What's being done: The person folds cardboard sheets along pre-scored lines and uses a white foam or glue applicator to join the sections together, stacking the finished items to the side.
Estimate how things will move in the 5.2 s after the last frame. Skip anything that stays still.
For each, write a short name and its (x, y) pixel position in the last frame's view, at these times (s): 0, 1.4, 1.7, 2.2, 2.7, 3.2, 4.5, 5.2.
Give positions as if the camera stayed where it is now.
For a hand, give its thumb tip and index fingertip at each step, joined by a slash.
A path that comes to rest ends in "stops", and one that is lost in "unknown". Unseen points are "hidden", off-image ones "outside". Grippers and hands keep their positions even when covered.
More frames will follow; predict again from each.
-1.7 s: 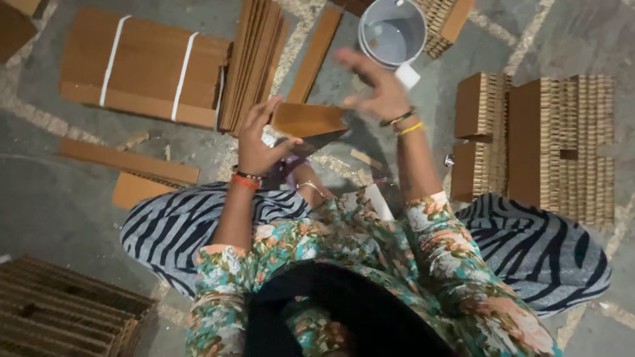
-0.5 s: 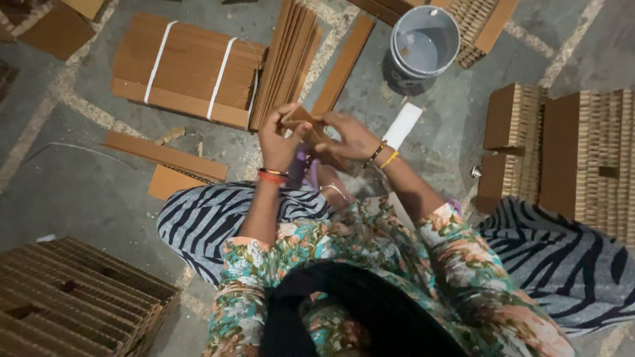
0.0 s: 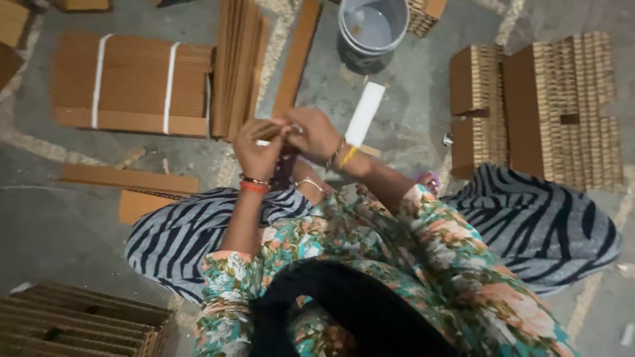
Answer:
folded cardboard edge strip: (272, 132) (277, 126) (276, 129) (272, 132) (255, 125) (246, 126) (202, 117) (166, 105)
white foam block: (364, 115) (415, 52) (402, 59) stops
left hand: (288, 130)/(281, 122) (299, 137)/(275, 109) (298, 141)/(278, 111) (289, 138)/(262, 111) (280, 143)/(264, 116) (281, 135)/(267, 127) (279, 150)/(263, 124) (262, 138)/(245, 117)
right hand: (285, 134)/(285, 122) (434, 54)/(409, 56) (434, 55)/(418, 56) (394, 58)/(391, 42) (281, 146)/(274, 116) (279, 143)/(272, 118) (283, 153)/(271, 122) (293, 157)/(281, 127)

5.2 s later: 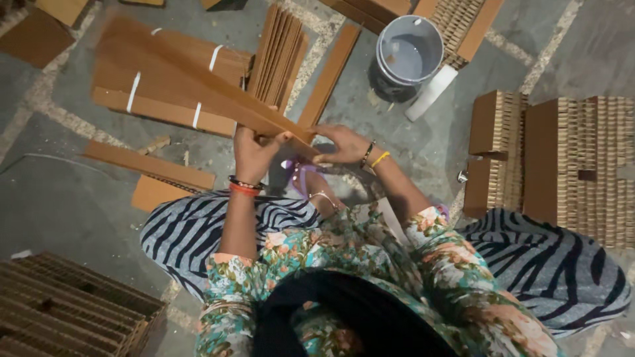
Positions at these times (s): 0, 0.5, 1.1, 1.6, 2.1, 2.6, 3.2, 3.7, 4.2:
folded cardboard edge strip: (208, 91) (177, 105) (191, 68) (194, 82) stops
folded cardboard edge strip: (328, 76) (328, 76) (328, 76) (326, 68) (305, 113) (292, 133) (298, 121) (280, 125) (287, 124)
left hand: (290, 136)/(278, 115) (306, 138)/(303, 132) (248, 115)/(229, 114) (251, 100)/(246, 84) (265, 108)/(249, 101) (309, 143)/(297, 123) (297, 134)/(279, 107) (296, 125)/(287, 119) (302, 142)/(296, 129)
right hand: (314, 160)/(307, 131) (303, 144)/(299, 130) (320, 121)/(318, 109) (297, 130)/(294, 124) (285, 150)/(282, 111) (284, 142)/(305, 126) (301, 143)/(295, 103) (295, 130)/(297, 118) (301, 143)/(301, 116)

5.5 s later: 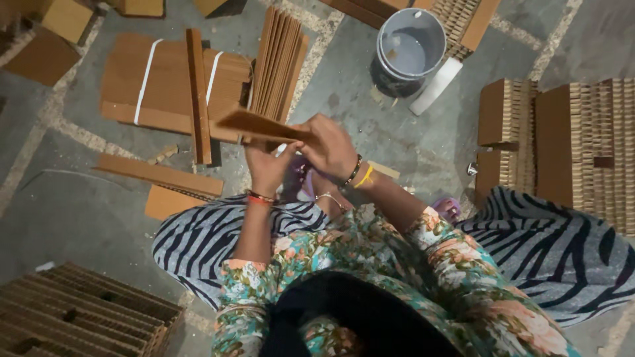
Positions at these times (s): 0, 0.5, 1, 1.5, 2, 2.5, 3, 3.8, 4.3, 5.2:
folded cardboard edge strip: (268, 129) (261, 110) (255, 132) (237, 116) (269, 162) (205, 101) (207, 117) (219, 113) (250, 108) (187, 118)
honeycomb cardboard block: (564, 149) (564, 149) (564, 149) (564, 149) (564, 149) (564, 149) (564, 149) (564, 149) (511, 118) (442, 77)
left hand: (297, 142)/(287, 129) (292, 132)/(278, 117) (307, 138)/(300, 131) (293, 141)/(276, 117) (314, 141)/(307, 133) (296, 138)/(278, 113) (306, 137)/(302, 129) (291, 127)/(275, 115) (299, 121)/(289, 112) (261, 116)/(244, 108)
right hand: (298, 147)/(298, 128) (301, 149)/(298, 106) (304, 143)/(310, 135) (307, 158)/(297, 116) (314, 142)/(312, 132) (312, 158)/(302, 123) (310, 144)/(313, 135) (317, 144)/(325, 134) unknown

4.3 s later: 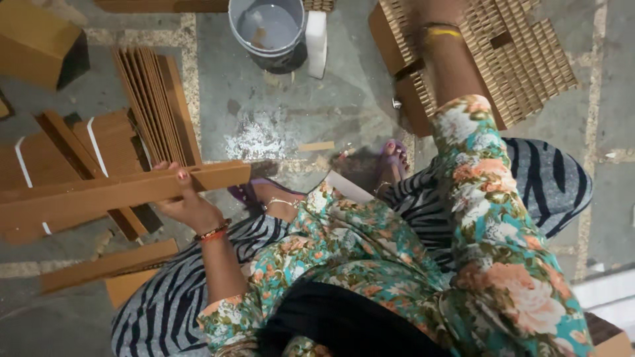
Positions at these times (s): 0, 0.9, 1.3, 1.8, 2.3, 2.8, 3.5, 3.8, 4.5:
folded cardboard edge strip: (119, 191) (45, 252) (15, 279) (218, 138) (258, 150) (259, 149) (260, 153) (264, 155) (269, 161)
honeycomb cardboard block: (392, 47) (304, 38) (265, 108) (251, 139) (251, 139) (251, 139) (251, 139) (251, 139) (261, 152)
left hand: (183, 171)/(169, 166) (137, 193)/(116, 193) (132, 197)/(100, 204) (201, 164)/(193, 146) (237, 155)/(243, 143) (239, 156)/(237, 130) (252, 167)/(239, 125) (256, 168)/(238, 126) (264, 176)/(238, 136)

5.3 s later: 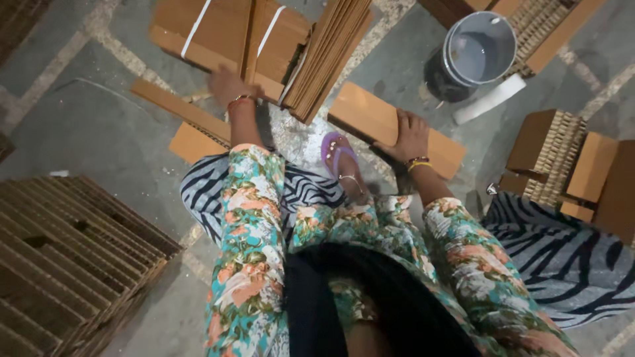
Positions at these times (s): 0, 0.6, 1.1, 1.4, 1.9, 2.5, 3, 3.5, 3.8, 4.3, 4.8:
folded cardboard edge strip: (252, 25) (305, 25) (420, 105) (397, 121) (397, 113) (403, 116) (399, 121) (398, 116) (410, 103) (407, 110) (401, 117)
folded cardboard edge strip: (391, 141) (398, 142) (393, 147) (393, 147) (391, 138) (388, 137) (381, 144) (383, 138) (395, 124) (394, 129) (388, 136)
honeycomb cardboard block: (396, 130) (405, 133) (398, 139) (398, 139) (397, 130) (395, 128) (389, 134) (389, 128) (401, 114) (400, 120) (394, 127)
left hand: (260, 85)/(234, 69) (323, 78)/(320, 77) (346, 95)/(353, 88) (348, 93)/(355, 88) (328, 81)/(332, 71) (354, 138)/(385, 94) (357, 144)/(377, 103) (363, 141)/(373, 101) (370, 131)/(375, 89) (341, 82)/(341, 73) (355, 101)/(355, 85)
right hand: (374, 145)/(400, 109) (384, 141)/(406, 109) (426, 103)/(439, 83) (419, 144)/(424, 122) (416, 140)/(423, 123) (394, 147)/(416, 113) (380, 155)/(403, 125) (382, 153)/(404, 116) (392, 134)/(410, 99) (466, 131)/(459, 124) (439, 132)/(444, 128)

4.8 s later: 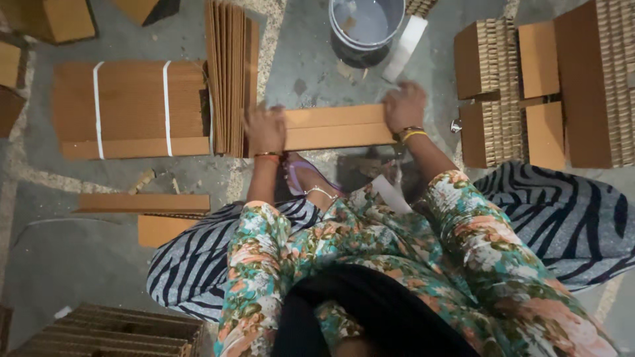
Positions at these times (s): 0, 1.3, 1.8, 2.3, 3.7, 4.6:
folded cardboard edge strip: (335, 117) (328, 128) (326, 119) (328, 118) (325, 118) (323, 119)
folded cardboard edge strip: (336, 136) (329, 147) (328, 139) stops
honeycomb cardboard block: (335, 127) (328, 139) (326, 128) (328, 127) (325, 127) (323, 127)
left hand: (287, 120)/(278, 105) (313, 157)/(308, 114) (298, 151)/(280, 109) (300, 149)/(284, 108) (320, 149)/(311, 105) (295, 150)/(278, 106)
right hand: (382, 104)/(385, 97) (339, 156)/(338, 111) (372, 147)/(371, 104) (370, 135)/(371, 103) (328, 145)/(327, 106) (367, 152)/(365, 106)

